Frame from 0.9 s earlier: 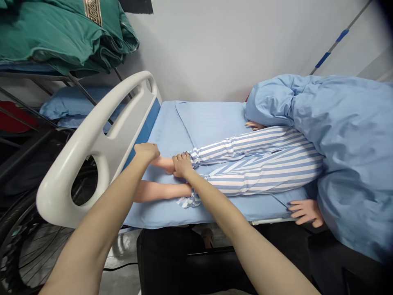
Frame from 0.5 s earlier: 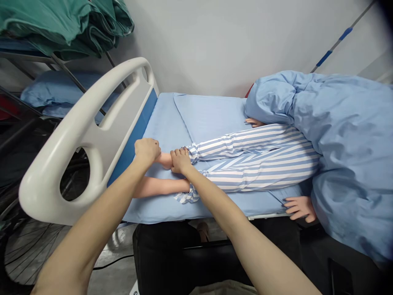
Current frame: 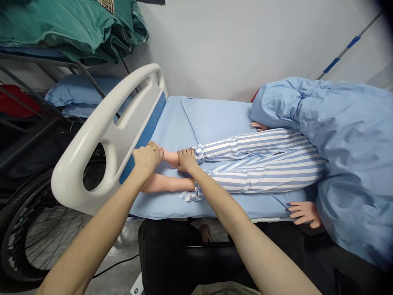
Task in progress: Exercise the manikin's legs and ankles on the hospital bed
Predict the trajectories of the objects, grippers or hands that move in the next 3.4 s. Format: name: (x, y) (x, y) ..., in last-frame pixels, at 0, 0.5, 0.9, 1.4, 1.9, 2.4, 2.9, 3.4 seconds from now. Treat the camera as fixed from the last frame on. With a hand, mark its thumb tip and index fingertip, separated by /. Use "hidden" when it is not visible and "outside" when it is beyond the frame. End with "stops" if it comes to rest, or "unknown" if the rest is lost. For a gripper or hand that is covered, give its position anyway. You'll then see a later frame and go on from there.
left hand: (159, 148)/(149, 144) (146, 178)/(143, 169) (146, 177)/(138, 169) (151, 168)/(150, 171) (151, 175)/(148, 173) (144, 169)/(141, 173) (151, 166)/(148, 168) (144, 170)/(141, 168)
right hand: (179, 166)/(179, 154) (174, 168)/(179, 155) (175, 179)/(180, 172) (176, 176)/(182, 176) stops

